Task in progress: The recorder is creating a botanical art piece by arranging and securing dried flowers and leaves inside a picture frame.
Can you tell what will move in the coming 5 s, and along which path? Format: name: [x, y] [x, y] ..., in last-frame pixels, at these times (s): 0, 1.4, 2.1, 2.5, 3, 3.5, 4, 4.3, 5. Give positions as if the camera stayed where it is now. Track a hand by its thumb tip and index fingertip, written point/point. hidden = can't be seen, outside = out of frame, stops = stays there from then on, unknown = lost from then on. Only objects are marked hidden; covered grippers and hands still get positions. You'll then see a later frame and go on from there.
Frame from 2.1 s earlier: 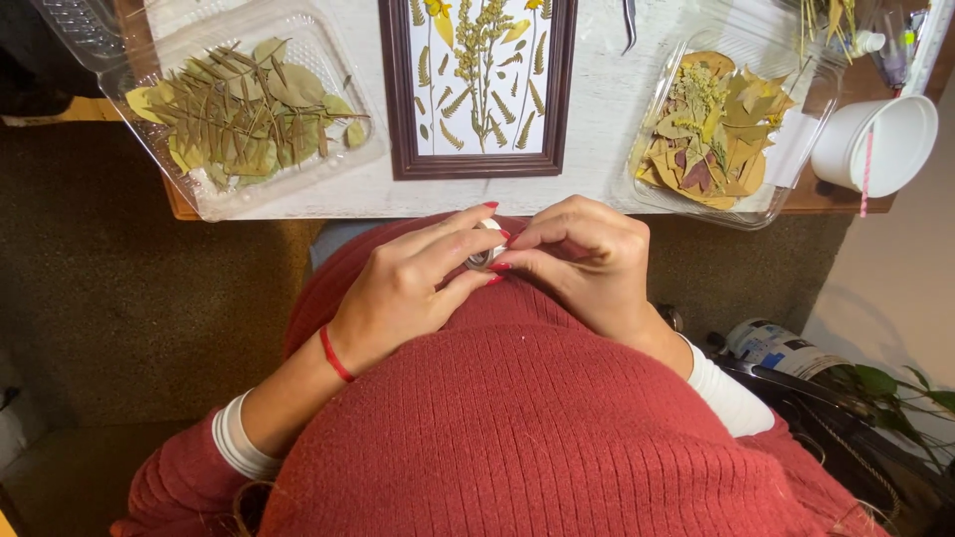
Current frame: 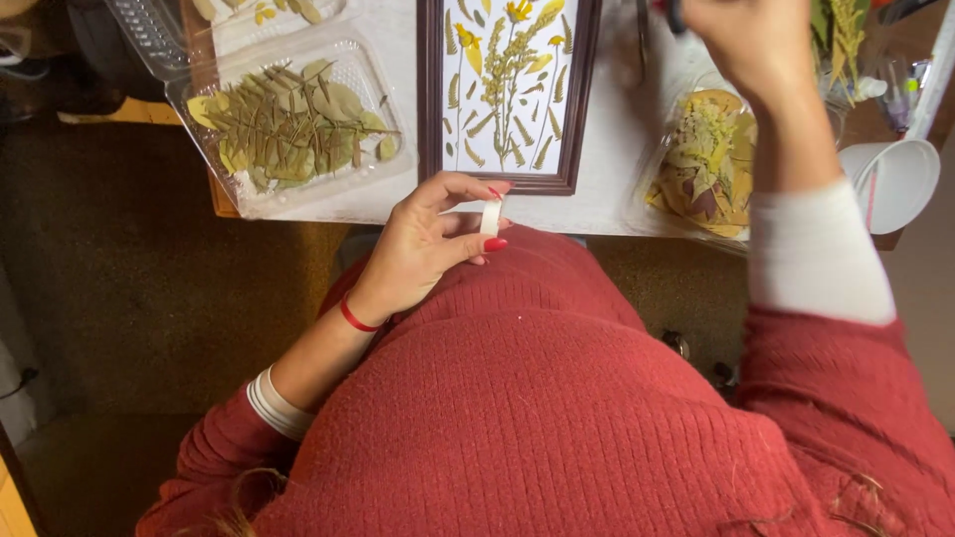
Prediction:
small white tape roll: [491, 218] [497, 213] [494, 215] [494, 220] [494, 222] [498, 210] [519, 127] outside outside
black and blue scissors: [671, 13] [574, 159] [602, 218] [592, 220] [588, 219] [593, 210] [632, 162] outside outside
left hand: [485, 233]/[489, 196] [505, 234]/[510, 201] [502, 238]/[504, 201] [503, 241]/[507, 204] [502, 241]/[511, 209] [505, 235]/[511, 198] [516, 163]/[521, 93] outside outside
right hand: [688, 42]/[704, 35] [539, 222]/[570, 167] [632, 246]/[623, 202] [630, 240]/[615, 204] [626, 238]/[614, 203] [632, 231]/[623, 198] [641, 223]/[646, 151] [682, 19]/outside outside

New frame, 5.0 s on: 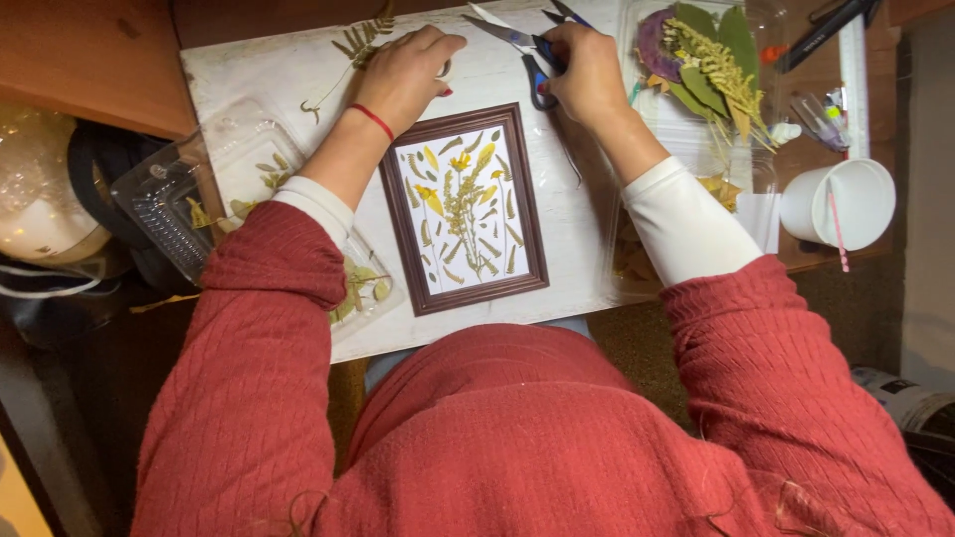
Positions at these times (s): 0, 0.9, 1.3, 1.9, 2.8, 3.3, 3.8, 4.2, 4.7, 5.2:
black and blue scissors: [534, 48] [538, 94] stops
left hand: [445, 87]/[461, 42] [467, 189]/[474, 160] [470, 200]/[475, 176] [472, 201]/[477, 175] [464, 200]/[469, 177] [457, 194]/[465, 174] stops
right hand: [543, 86]/[550, 36] [519, 183]/[534, 170] [513, 182]/[530, 166] [509, 182]/[522, 170] [498, 182]/[520, 182] [493, 182]/[517, 178] [494, 179]/[511, 173] [490, 176]/[507, 164] [492, 178]/[508, 161] [494, 177]/[518, 169]

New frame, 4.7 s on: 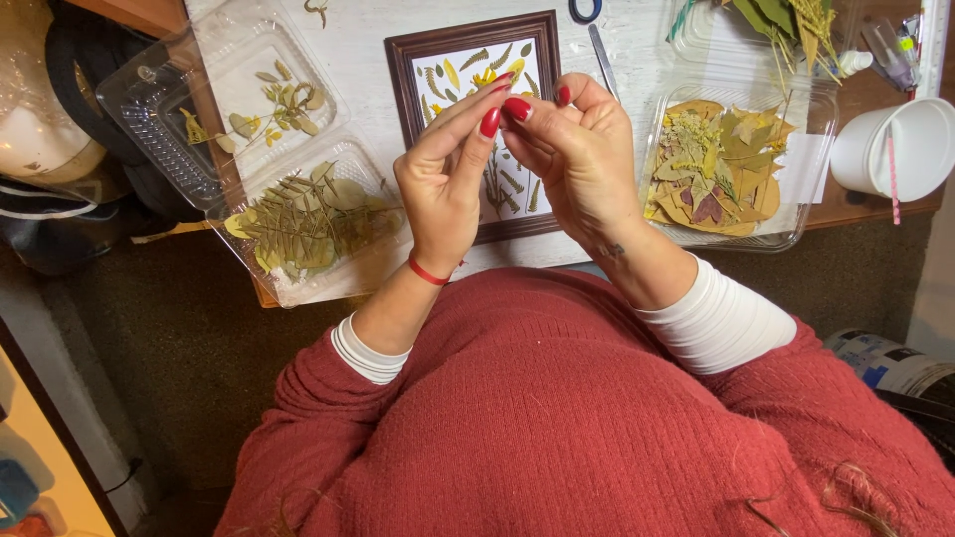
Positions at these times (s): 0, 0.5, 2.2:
left hand: [492, 123]/[500, 92] [492, 121]/[500, 91] [421, 188]/[421, 141]
right hand: [531, 105]/[550, 85] [534, 104]/[561, 95] [573, 60]/[588, 42]

